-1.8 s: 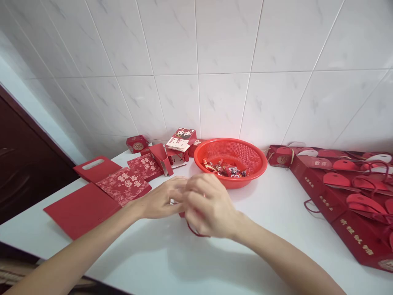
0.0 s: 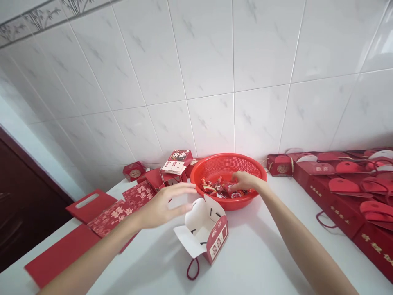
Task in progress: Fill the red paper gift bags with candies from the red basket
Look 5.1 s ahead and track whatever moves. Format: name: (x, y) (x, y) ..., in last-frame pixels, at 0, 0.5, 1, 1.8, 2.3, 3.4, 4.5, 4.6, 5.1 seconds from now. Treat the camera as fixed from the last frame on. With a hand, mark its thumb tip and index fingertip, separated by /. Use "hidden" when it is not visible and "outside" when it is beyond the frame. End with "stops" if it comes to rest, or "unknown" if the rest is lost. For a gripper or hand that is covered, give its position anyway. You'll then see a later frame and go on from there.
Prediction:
bunch of wrapped candies: hidden (231, 191) (228, 175) (228, 168) (244, 167) stops
left hand: (193, 206)/(198, 195) (218, 204)/(225, 191) (219, 187)/(221, 177) (230, 176)/(227, 169) (229, 204)/(236, 195) (235, 203)/(242, 200) (230, 200)/(235, 192) (227, 193)/(231, 188) (223, 196)/(216, 191)
right hand: (230, 191)/(232, 184) (237, 199)/(231, 189) (231, 177)/(234, 174) (227, 175)/(227, 162) (243, 160)/(246, 162) stops

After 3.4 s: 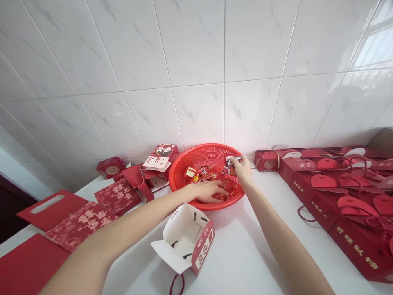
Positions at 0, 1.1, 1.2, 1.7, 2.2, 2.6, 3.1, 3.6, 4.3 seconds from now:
left hand: (222, 202)/(229, 198) (217, 198)/(222, 190) (214, 191)/(219, 185) (210, 194)/(203, 189) (201, 204)/(203, 196) (201, 189)/(205, 187) (205, 167)/(209, 167) (212, 186)/(215, 185) (214, 187)/(217, 186)

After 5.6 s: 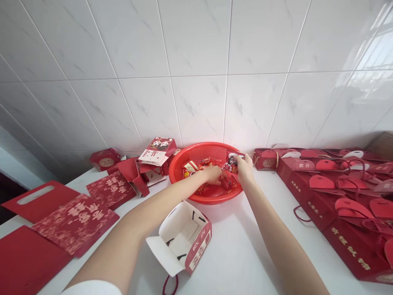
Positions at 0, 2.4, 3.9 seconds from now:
red paper gift box with cord handles: (184, 238) (184, 238) (188, 250)
bunch of wrapped candies: (232, 162) (232, 152) (165, 267)
left hand: (219, 184)/(227, 184) (206, 157)/(205, 155) (167, 267)/(182, 210)
right hand: (234, 155)/(237, 155) (234, 144)/(236, 145) (187, 211)/(181, 216)

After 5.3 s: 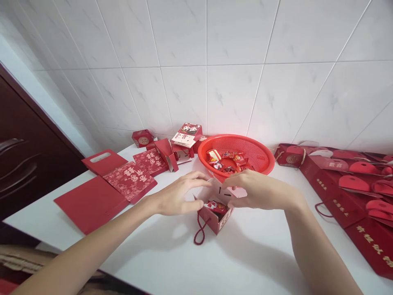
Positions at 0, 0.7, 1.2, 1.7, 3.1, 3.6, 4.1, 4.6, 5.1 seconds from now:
red paper gift box with cord handles: (216, 211) (216, 208) (215, 212) (229, 226) (301, 167) stops
red plastic basket: (236, 159) (236, 159) (236, 159) (236, 159) (236, 159) (243, 158) (232, 163) (229, 174) (224, 179)
left hand: (204, 204)/(215, 188) (213, 199)/(217, 188) (213, 202)/(217, 195) (224, 210)/(229, 200) (213, 214)/(215, 215) (210, 191)/(214, 194) (211, 177)/(216, 179) (209, 186)/(212, 168) (207, 195)/(212, 186)

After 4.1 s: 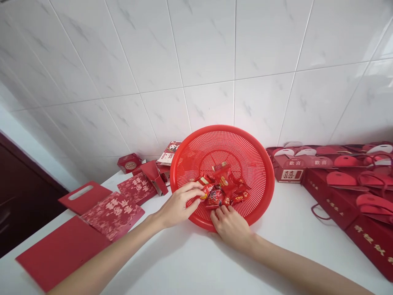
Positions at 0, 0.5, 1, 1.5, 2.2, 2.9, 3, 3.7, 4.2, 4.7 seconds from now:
red plastic basket: (222, 177) (218, 190) (211, 199) stops
red LOVE candy packet: hidden (201, 203) (201, 211) (201, 212) (202, 198) (205, 192) (203, 191) (205, 204) (208, 187) (207, 191)
left hand: (199, 198)/(205, 198) (199, 207)/(201, 186) (198, 219)/(203, 206) (198, 213)/(195, 214) (197, 192)/(198, 195) (201, 198)/(202, 196) (200, 197)/(200, 196) (200, 198)/(200, 197) (195, 191)/(198, 184) (198, 198)/(199, 191)
right hand: (209, 234)/(213, 214) (197, 267)/(209, 242) (223, 209)/(218, 214) (220, 205)/(220, 210) (209, 198)/(215, 200) (211, 204)/(210, 193) (211, 202)/(212, 193) (209, 200)/(223, 203) (214, 182)/(223, 192) (211, 208)/(213, 209)

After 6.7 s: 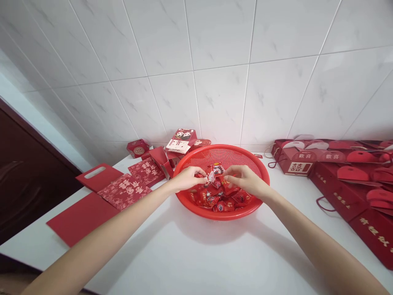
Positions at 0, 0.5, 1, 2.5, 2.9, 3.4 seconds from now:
left hand: (208, 181)/(207, 179) (203, 172)/(207, 167) (211, 208)/(215, 194) (217, 212)/(224, 192) (220, 215)/(228, 196) (216, 214)/(222, 202)

